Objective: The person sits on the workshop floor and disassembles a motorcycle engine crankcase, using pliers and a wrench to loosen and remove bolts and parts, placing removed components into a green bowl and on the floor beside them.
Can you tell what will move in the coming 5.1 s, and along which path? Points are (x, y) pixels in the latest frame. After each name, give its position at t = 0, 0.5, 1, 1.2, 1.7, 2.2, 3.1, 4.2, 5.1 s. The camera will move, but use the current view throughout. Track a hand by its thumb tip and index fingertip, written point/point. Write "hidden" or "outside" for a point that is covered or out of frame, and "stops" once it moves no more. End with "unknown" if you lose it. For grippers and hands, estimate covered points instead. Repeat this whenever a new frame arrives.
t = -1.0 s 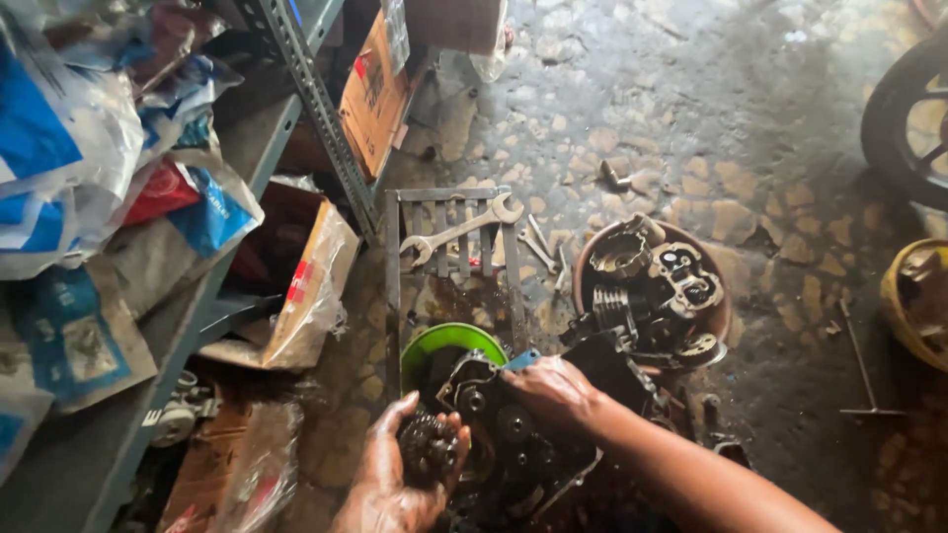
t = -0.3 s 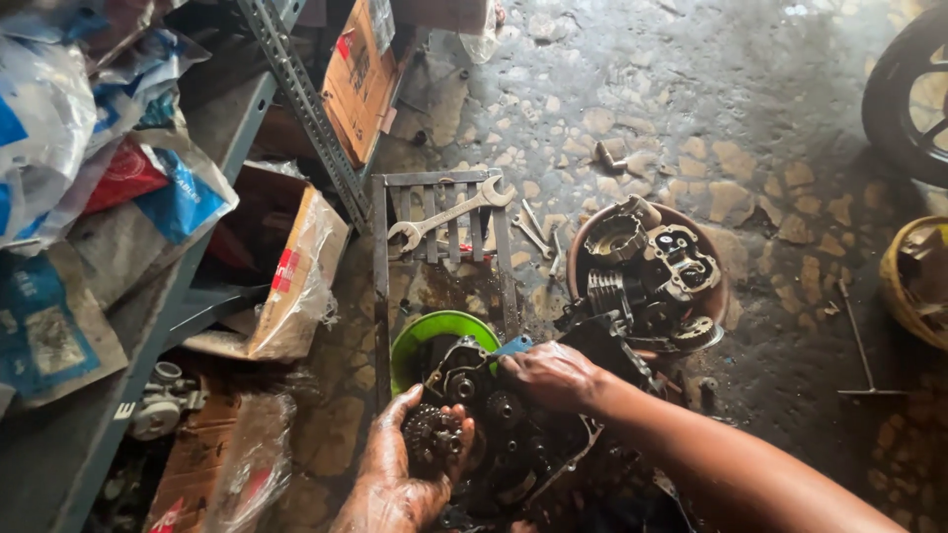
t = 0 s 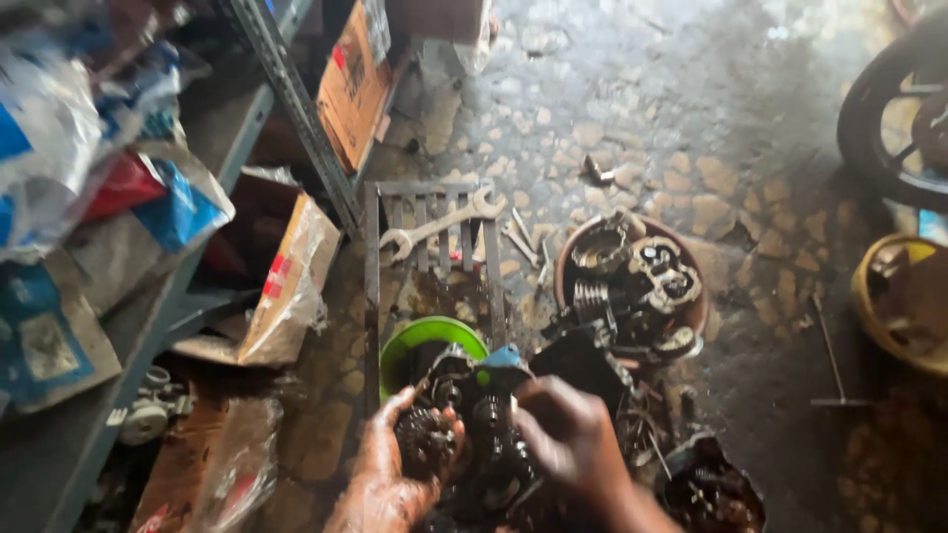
transmission gear shaft assembly: (425, 438) (500, 445) (527, 448) (525, 454) (517, 459) (517, 470) (510, 490) (446, 488) (452, 485)
left hand: (410, 389)/(432, 405) (472, 384)/(488, 397) (497, 382)/(499, 395) (490, 382)/(499, 392) (486, 396)/(494, 407) (476, 402)/(490, 412) (489, 428)/(508, 453) (437, 439)/(451, 458) (444, 435)/(456, 453)
right hand: (514, 415)/(520, 401) (546, 496)/(557, 466) (571, 503)/(579, 477) (565, 505)/(574, 477) (561, 515)/(568, 490) (569, 523)/(571, 480) outside/(562, 496) (542, 394)/(535, 385) (552, 402)/(533, 382)

